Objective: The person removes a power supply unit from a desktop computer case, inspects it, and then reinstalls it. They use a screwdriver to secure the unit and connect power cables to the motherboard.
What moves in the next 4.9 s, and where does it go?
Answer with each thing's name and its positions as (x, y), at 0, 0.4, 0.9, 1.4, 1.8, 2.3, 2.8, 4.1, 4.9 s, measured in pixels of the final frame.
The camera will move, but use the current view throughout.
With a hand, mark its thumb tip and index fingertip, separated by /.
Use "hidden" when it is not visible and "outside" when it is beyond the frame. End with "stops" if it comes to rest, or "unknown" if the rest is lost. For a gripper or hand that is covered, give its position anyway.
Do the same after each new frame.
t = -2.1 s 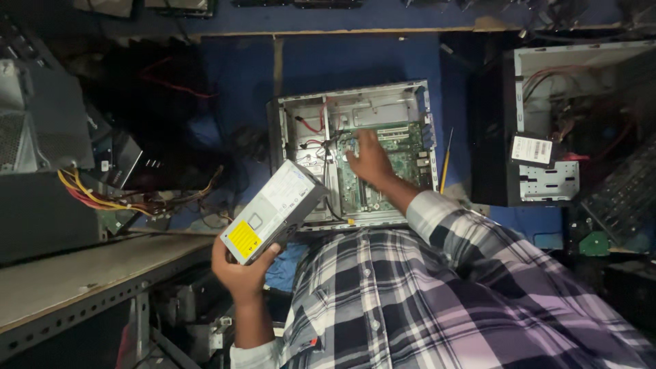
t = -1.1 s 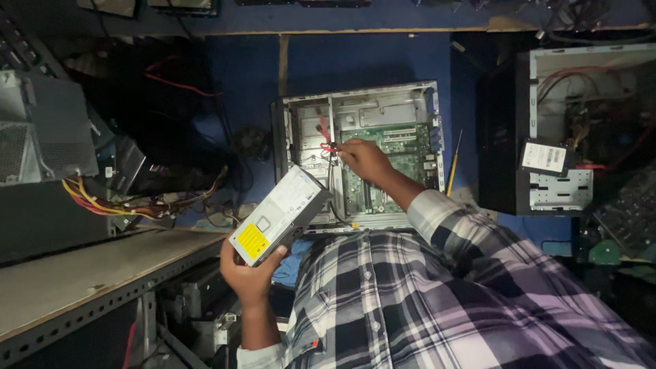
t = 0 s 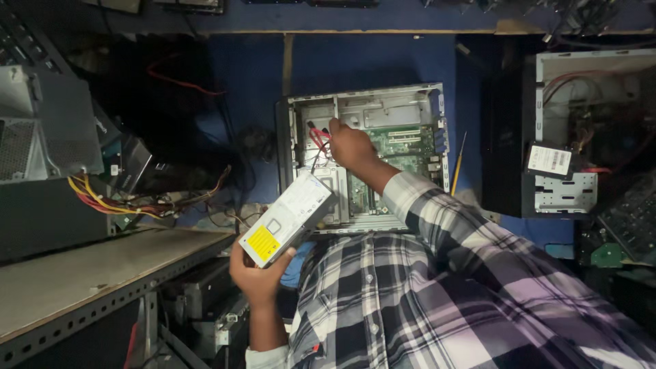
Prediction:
grey power supply unit with yellow label and wires: (287, 220) (288, 219) (296, 218) (301, 207) (328, 167) (385, 164) (397, 131) (409, 107) (414, 102)
red and black data cable bundle: (321, 138) (327, 139) (336, 139) (337, 138) (333, 136) (328, 133) stops
left hand: (290, 250)/(259, 231) (291, 248)/(262, 228) (297, 245)/(267, 224) (295, 241)/(270, 218) (299, 201)/(295, 179) (358, 195)/(339, 136) (378, 161)/(359, 120) (393, 133)/(360, 106) (398, 128)/(387, 104)
right hand: (333, 141)/(337, 125) (334, 153)/(347, 137) (355, 158)/(362, 142) (365, 159)/(366, 135) (394, 186)/(384, 149) (410, 194)/(433, 143) (428, 155)/(449, 122) (434, 175)/(444, 155) (434, 174)/(443, 157)

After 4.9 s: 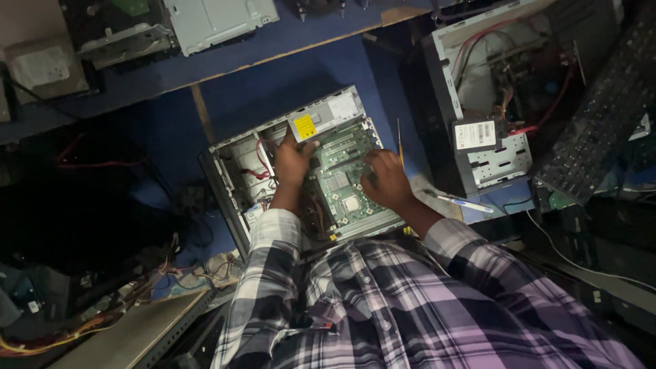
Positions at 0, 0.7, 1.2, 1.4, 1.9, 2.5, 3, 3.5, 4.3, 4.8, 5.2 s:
grey power supply unit with yellow label and wires: (324, 115) (325, 121) (304, 136) (294, 156) (284, 188) (295, 234) (313, 240) (332, 217) (319, 213) (316, 203) (315, 202)
left hand: (318, 143)/(300, 125) (318, 150)/(287, 126) (298, 171)/(269, 158) (283, 191)/(270, 182) (269, 230)/(276, 218) (268, 268)/(279, 246) (285, 268)/(288, 248) (311, 271)/(288, 221) (281, 245)/(292, 243) (276, 233)/(291, 242) (273, 231)/(286, 244)
right hand: (363, 177)/(365, 159) (365, 175)/(365, 158) (365, 174)/(364, 159) (363, 175)/(362, 161) (346, 183)/(352, 149) (329, 259)/(311, 204) (337, 267)/(314, 197) (356, 241)/(342, 198) (377, 189)/(344, 195) (359, 186)/(353, 196) (365, 182)/(353, 192)

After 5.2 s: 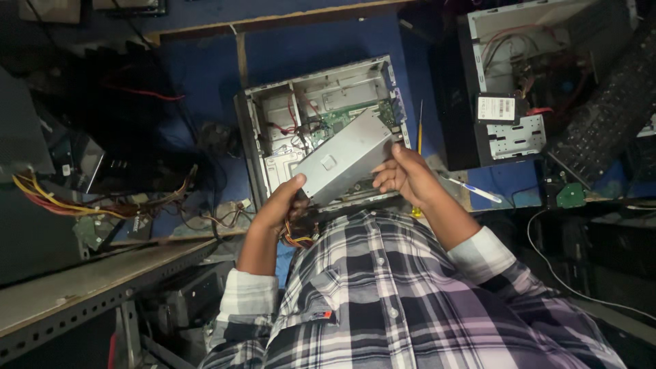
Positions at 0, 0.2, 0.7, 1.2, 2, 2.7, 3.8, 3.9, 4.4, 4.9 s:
grey power supply unit with yellow label and wires: (345, 158) (348, 160) (351, 158) (347, 161) (340, 172) (340, 178) (348, 180) (346, 181) (358, 178) (368, 178)
left hand: (299, 178)/(308, 195) (307, 182)/(309, 193) (327, 207)/(313, 162) (326, 208)/(306, 160) (309, 201)/(284, 159) (304, 203)/(286, 172) (311, 211)/(293, 185) (313, 212)/(293, 182) (319, 220)/(309, 205) (285, 217)/(267, 198)
right hand: (399, 146)/(384, 156) (399, 147)/(378, 156) (399, 160)/(382, 140) (389, 157)/(375, 137) (379, 204)/(379, 140) (381, 203)/(375, 150) (379, 206)/(378, 154) (373, 207)/(378, 155) (388, 187)/(391, 146) (400, 165)/(383, 151)

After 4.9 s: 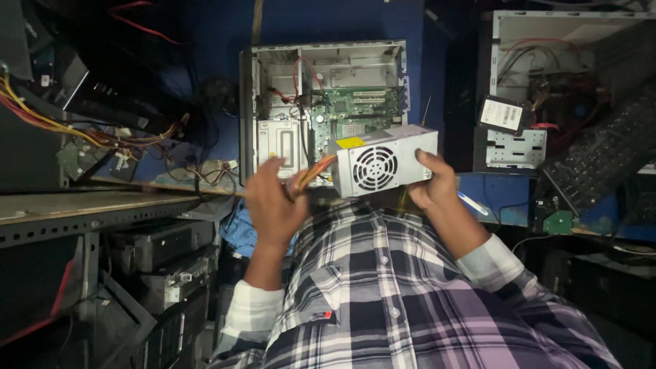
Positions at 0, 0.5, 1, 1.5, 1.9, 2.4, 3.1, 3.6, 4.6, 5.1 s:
grey power supply unit with yellow label and wires: (384, 161) (371, 160) (360, 166) (370, 161) (374, 160) (362, 147) (347, 137) (341, 142) (361, 120) (354, 120)
left hand: (295, 183)/(281, 160) (294, 197)/(261, 168) (289, 176)/(269, 153) (277, 166)/(277, 153) (287, 174)/(254, 129) (321, 164)/(326, 128) (319, 165)/(313, 113) (316, 168)/(311, 116) (338, 149)/(326, 101) (333, 151)/(322, 102)
right hand: (421, 154)/(405, 136) (408, 151)/(387, 145) (397, 151)/(374, 149) (413, 146)/(379, 144) (415, 149)/(384, 147) (424, 135)/(383, 147) (375, 166)/(387, 136) (366, 168)/(377, 139) (386, 158)/(401, 126) (381, 155)/(396, 121)

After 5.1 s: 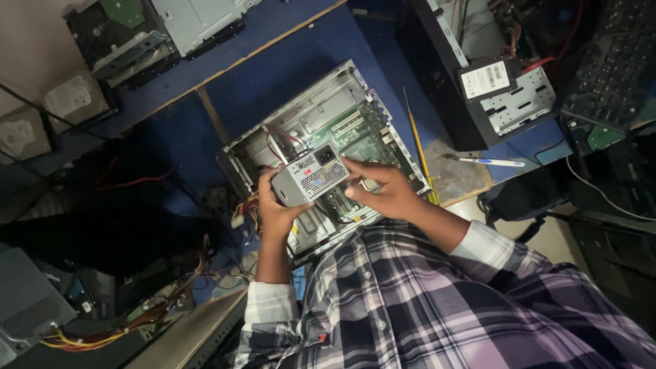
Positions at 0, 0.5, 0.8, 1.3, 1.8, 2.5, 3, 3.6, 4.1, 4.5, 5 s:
grey power supply unit with yellow label and wires: (311, 175) (309, 147) (314, 117) (333, 97) (336, 92) (321, 97) (329, 101) (322, 99) stops
left hand: (314, 204)/(281, 171) (313, 178)/(278, 153) (318, 147)/(281, 126) (330, 124)/(295, 95) (333, 118)/(302, 91) (290, 155)/(260, 126) (259, 165)/(247, 137) (313, 175)/(282, 154) (287, 148)/(283, 138) (306, 141)/(283, 122) (303, 127)/(290, 116)
right hand: (349, 192)/(343, 156) (356, 176)/(357, 141) (378, 163)/(376, 146) (376, 160)/(377, 141) (374, 161)/(374, 143) (370, 161)/(369, 143) (334, 129)/(308, 98) (322, 123)/(313, 102) (323, 118)/(314, 102) (322, 121)/(317, 104) (381, 129)/(396, 103)

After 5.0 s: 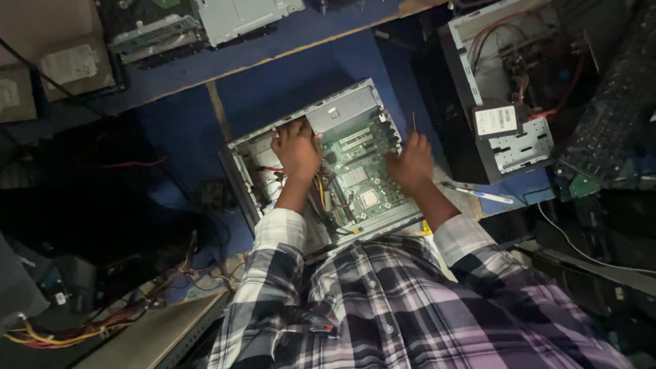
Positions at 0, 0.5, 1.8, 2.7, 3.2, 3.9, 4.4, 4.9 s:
grey power supply unit with yellow label and wires: (341, 111) (341, 108) (341, 108) (341, 108) (354, 187) (357, 192) stops
open slim computer case with green motherboard: (322, 170) (322, 166) (319, 147) (283, 168) (287, 174) (294, 178) stops
left hand: (319, 137)/(308, 124) (285, 215)/(254, 204) (351, 224)/(332, 219) (264, 254)/(258, 248) (267, 253)/(251, 252) (270, 259)/(255, 258) stops
right hand: (392, 154)/(410, 133) (389, 139)/(397, 144) (388, 173)/(394, 170) (345, 236)/(349, 244) (326, 190)/(321, 174) (325, 180)/(324, 165) (305, 179)/(299, 174) (332, 164)/(329, 158)

